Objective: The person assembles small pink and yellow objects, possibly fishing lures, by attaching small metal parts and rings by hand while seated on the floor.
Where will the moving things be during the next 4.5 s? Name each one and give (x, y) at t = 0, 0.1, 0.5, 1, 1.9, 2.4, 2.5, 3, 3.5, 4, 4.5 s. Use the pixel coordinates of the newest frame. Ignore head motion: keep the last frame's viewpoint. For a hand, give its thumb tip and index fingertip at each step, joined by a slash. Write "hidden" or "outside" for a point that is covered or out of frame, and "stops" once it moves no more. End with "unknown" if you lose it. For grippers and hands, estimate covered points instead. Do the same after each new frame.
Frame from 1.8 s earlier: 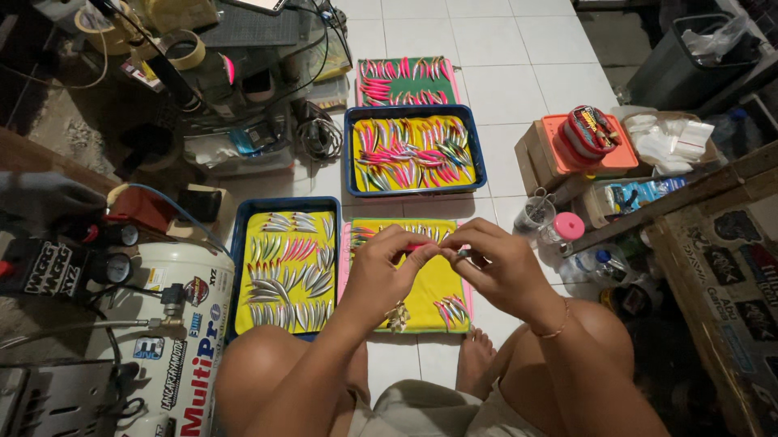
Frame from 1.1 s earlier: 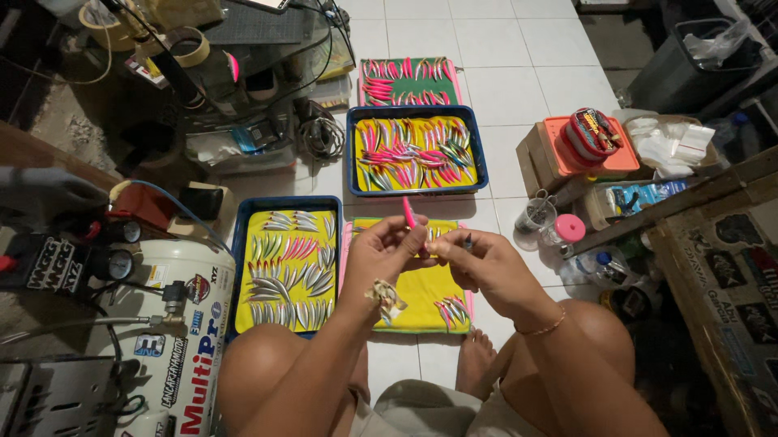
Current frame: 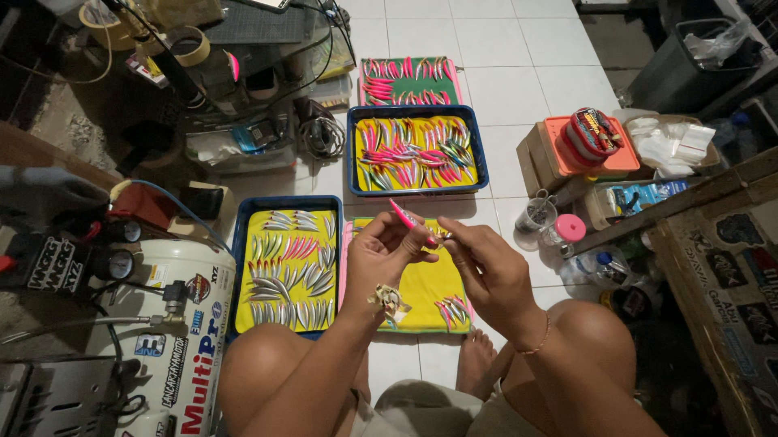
pink and silver fishing lure: (410, 223) (409, 223) (420, 224) (426, 238) (422, 249) (422, 241) (420, 237) (419, 239) (419, 241) (429, 243) (431, 244)
small dark-handled craft knife: hidden hidden (481, 256) (479, 257) (470, 255) (487, 233) (486, 233) (488, 234) (475, 263) (468, 263) (461, 263)
left hand: (427, 226)/(422, 221) (429, 226)/(422, 220) (435, 233)/(431, 221) (440, 247)/(438, 237) (438, 249)/(443, 232) (436, 241)/(439, 218) (432, 237)/(432, 224) (443, 247)/(446, 251) (425, 233)/(430, 237) (413, 225)/(421, 230) (424, 228)/(425, 227)
right hand: (452, 244)/(442, 217) (451, 244)/(439, 220) (441, 246)/(439, 234) (443, 258)/(439, 258) (442, 252)/(440, 244) (449, 232)/(448, 230) (443, 234)/(445, 226) (447, 238)/(447, 236) (431, 258)/(436, 251) (427, 289)/(397, 286) (434, 247)/(425, 238)

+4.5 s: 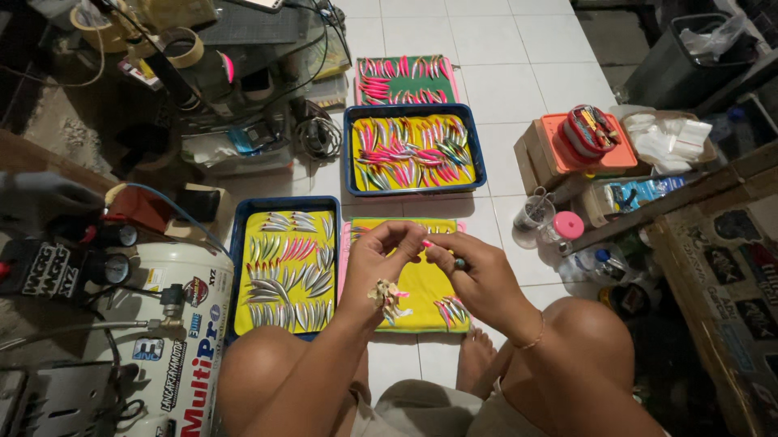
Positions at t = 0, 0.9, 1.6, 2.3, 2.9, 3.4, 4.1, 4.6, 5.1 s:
left hand: (422, 229)/(424, 228) (403, 221)/(408, 240) (423, 235)/(421, 231) (421, 229)/(424, 234) (405, 221)/(410, 227) (420, 231)/(420, 232) (418, 234)/(413, 230) (406, 223)/(406, 228) (426, 235)/(424, 231)

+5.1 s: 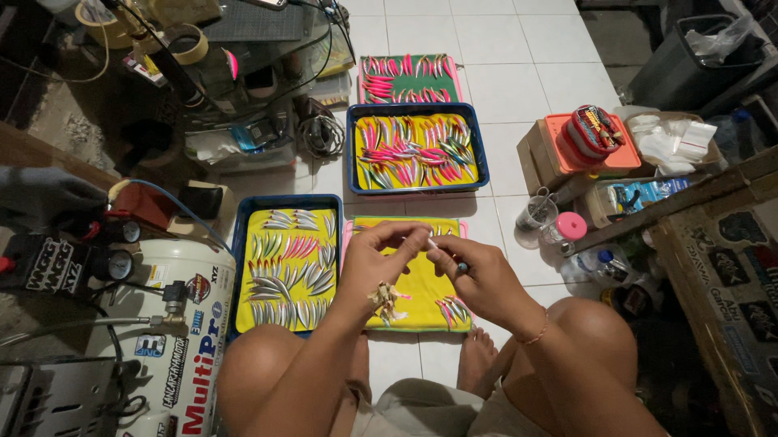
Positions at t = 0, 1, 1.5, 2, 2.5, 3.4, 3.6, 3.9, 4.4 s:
pink and silver fishing lure: (433, 245) (424, 242) (429, 239) (447, 209) (456, 202) hidden hidden hidden hidden
small dark-handled craft knife: (462, 267) (465, 264) (468, 260) (482, 249) hidden hidden hidden hidden hidden
left hand: (429, 234)/(426, 230) (408, 217)/(406, 208) (419, 220)/(423, 219) (347, 189)/(359, 204) (348, 193)/(366, 213) (373, 199)/(383, 201) (366, 195)/(379, 196) (362, 190)/(377, 196) (389, 202)/(366, 196)
right hand: (436, 251)/(420, 246) (435, 245)/(425, 255) (434, 247)/(428, 247) (452, 226)/(442, 231) (451, 205)/(458, 207) (438, 300)/(447, 294) (443, 298)/(445, 298) (438, 305)/(439, 297) (437, 256)/(440, 259)

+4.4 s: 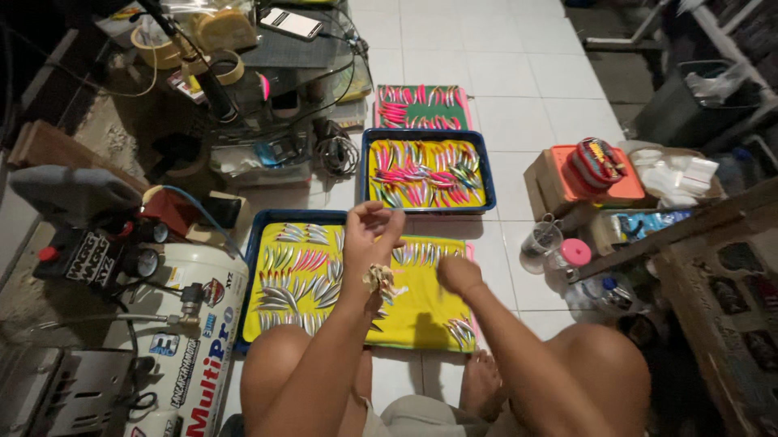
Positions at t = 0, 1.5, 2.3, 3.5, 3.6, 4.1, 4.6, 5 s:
pink and silver fishing lure: hidden (452, 277) (451, 275) (451, 261) (438, 264) (438, 262) (449, 269) (439, 251)
left hand: (403, 212)/(382, 207) (452, 261)/(465, 273) (455, 263)/(460, 276) (452, 267)/(455, 267) (457, 267)/(455, 258) (457, 264)/(459, 254) (463, 274)/(465, 260) (446, 249)/(453, 251)
right hand: (444, 273)/(446, 276) (478, 252)/(472, 242) (478, 255)/(467, 250) (480, 257)/(468, 253) (478, 257)/(466, 252) (470, 262)/(467, 252) (470, 267)/(471, 264) (466, 266)/(466, 262)

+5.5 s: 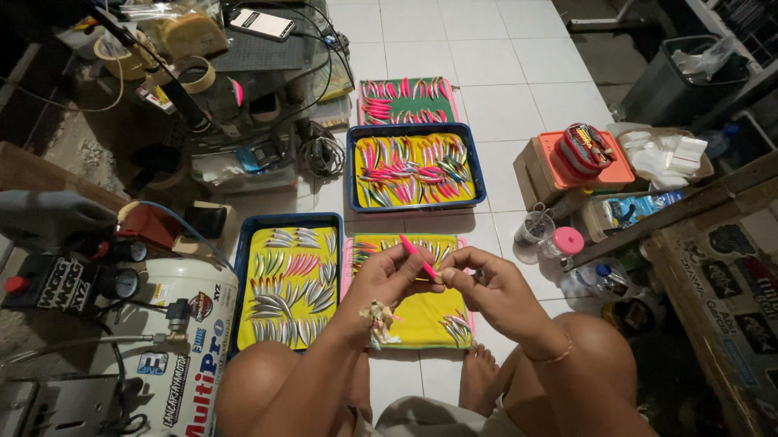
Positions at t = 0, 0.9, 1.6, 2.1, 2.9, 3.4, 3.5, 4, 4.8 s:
pink and silver fishing lure: (418, 257) (420, 257) (428, 268) (410, 271) (425, 273) (435, 262) (436, 263) (433, 259) (441, 267)
small dark-handled craft knife: (478, 276) (482, 273) (492, 271) (490, 276) (492, 277) (498, 272) (506, 266) (517, 265) (515, 262)
left hand: (422, 254)/(436, 261) (429, 264)/(432, 246) (438, 281)/(439, 268) (429, 260)/(441, 264) (442, 273)/(446, 261) (439, 270)/(438, 260) (439, 272)/(445, 256) (437, 263)/(449, 257) (444, 271)/(446, 266)
right hand: (449, 275)/(440, 270) (443, 278)/(437, 281) (445, 282)/(440, 289) (442, 264)/(443, 258) (452, 262)/(451, 258) (455, 260)/(453, 260) (460, 255)/(455, 251) (467, 253)/(466, 244) (473, 253)/(470, 254)

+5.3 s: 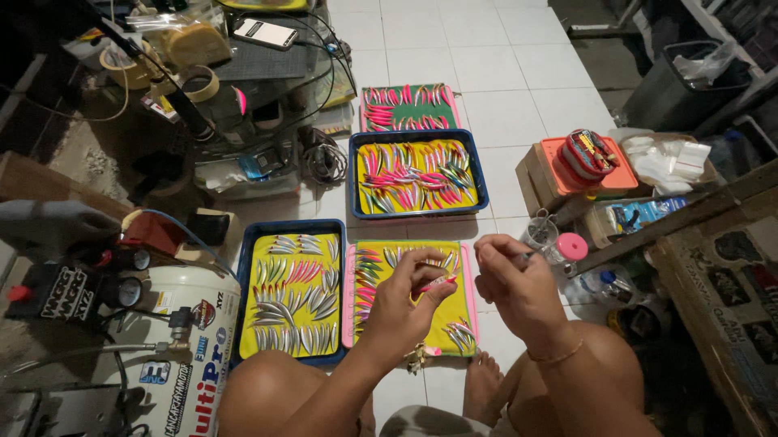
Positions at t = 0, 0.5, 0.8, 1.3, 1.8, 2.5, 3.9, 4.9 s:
pink and silver fishing lure: (439, 283) (443, 281) (436, 282) (437, 275) (439, 268) (439, 266) (433, 259) (460, 233)
small dark-handled craft knife: (523, 259) (500, 264) (496, 268) (496, 290) (479, 308) (478, 291) (469, 284) hidden
left hand: (452, 287)/(443, 260) (448, 291)/(442, 268) (449, 288)/(436, 264) (442, 267)/(444, 267) (429, 260)/(427, 256) (424, 255)/(423, 249) (418, 246)/(418, 243) (333, 218)/(349, 226)
right hand: (484, 250)/(478, 252) (460, 261)/(460, 263) (461, 263)/(456, 262) (454, 291)/(444, 288) (441, 291)/(442, 294) (447, 278)/(437, 269) (439, 273)/(429, 259) (454, 236)/(460, 241)

